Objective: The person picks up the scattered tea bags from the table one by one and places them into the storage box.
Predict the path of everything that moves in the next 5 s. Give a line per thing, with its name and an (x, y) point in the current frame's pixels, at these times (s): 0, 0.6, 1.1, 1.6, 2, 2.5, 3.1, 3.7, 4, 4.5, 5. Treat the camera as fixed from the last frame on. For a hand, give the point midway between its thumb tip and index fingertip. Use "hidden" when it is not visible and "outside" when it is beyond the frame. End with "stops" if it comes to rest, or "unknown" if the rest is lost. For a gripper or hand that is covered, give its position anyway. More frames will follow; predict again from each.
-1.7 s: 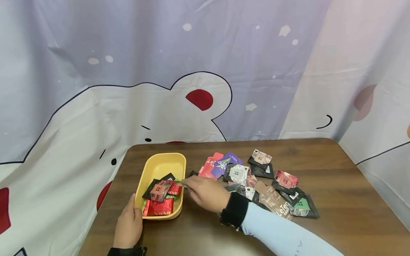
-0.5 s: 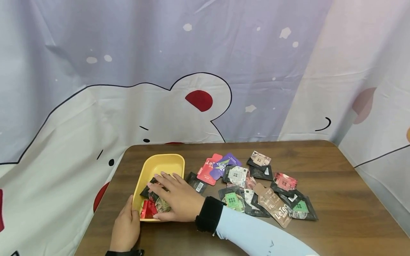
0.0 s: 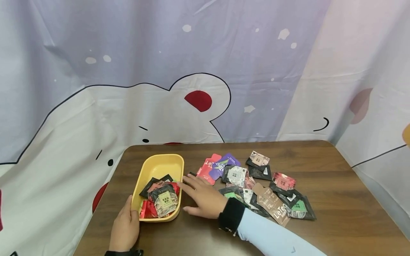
tea bag with green label: (231, 195) (231, 195) (229, 205) (227, 202) (224, 196) (202, 184) (159, 170) (168, 179) stops
right hand: (181, 197) (222, 203) (228, 207) (228, 204) (227, 199) (202, 187) (162, 172) (155, 173) (157, 174) (180, 172) (215, 175)

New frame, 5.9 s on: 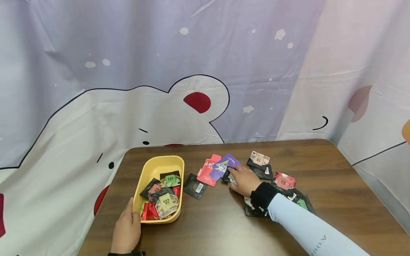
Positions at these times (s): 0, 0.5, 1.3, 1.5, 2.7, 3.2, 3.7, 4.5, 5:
tea bag with white label: (231, 177) (228, 166) (172, 168) (158, 170) (168, 173) stops
black tea bag with barcode: (195, 186) (195, 186) (195, 186) (195, 186) (195, 186) (195, 186) (189, 186) (198, 176) (205, 171)
right hand: (230, 177) (231, 170) (180, 171) (166, 172) (164, 174) (184, 178) (189, 189) (200, 178) (206, 175)

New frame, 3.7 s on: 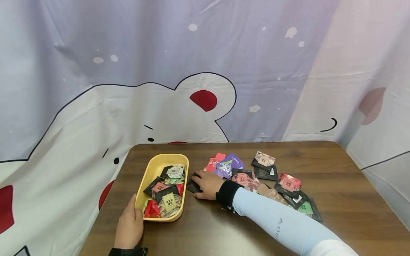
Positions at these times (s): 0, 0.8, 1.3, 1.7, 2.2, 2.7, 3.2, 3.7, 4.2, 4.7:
black tea bag with barcode: (193, 185) (202, 175) (210, 170) (197, 169) (166, 168) (166, 170) stops
right hand: (193, 187) (204, 177) (210, 174) (197, 171) (167, 170) (148, 170) (150, 174) (180, 168) (227, 170) (238, 180)

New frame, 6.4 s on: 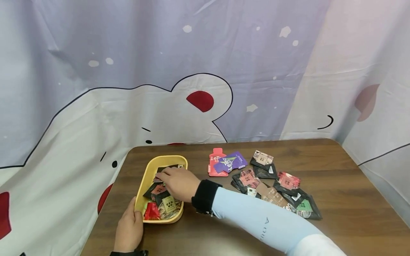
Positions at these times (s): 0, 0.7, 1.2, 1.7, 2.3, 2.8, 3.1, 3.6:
tea bag with pink label: (159, 179) (159, 188) stops
tea bag with beige label: (262, 159) (262, 159) (262, 159) (259, 158) (256, 157) (255, 156) (253, 152) (208, 153)
right hand: (160, 181) (154, 186) (193, 165) (247, 155) (257, 159) (258, 157) (256, 153) (211, 156)

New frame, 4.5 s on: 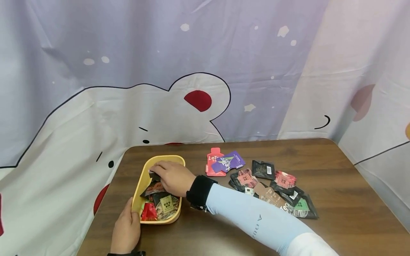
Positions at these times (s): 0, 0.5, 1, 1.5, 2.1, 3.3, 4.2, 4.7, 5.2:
tea bag with beige label: (154, 174) (164, 174) (175, 173) stops
black tea bag with barcode: (264, 170) (264, 170) (264, 170) (262, 169) (259, 169) (210, 167) (157, 189) (160, 174) (160, 174)
right hand: (153, 175) (152, 179) (196, 167) (247, 165) (259, 171) (210, 170) (148, 188) (157, 186) (195, 183)

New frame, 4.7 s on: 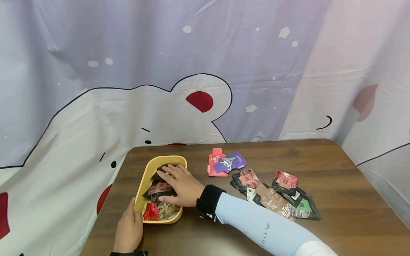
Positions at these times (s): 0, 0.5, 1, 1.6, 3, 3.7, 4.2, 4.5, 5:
brown bottle-shaped LeTea sachet: (275, 202) (275, 202) (272, 202) (268, 201) (271, 194) (186, 177) (157, 172) (153, 185) (160, 187)
right hand: (159, 186) (197, 183) (250, 192) (265, 202) (261, 191) (191, 176) (157, 170) (151, 175) (163, 179)

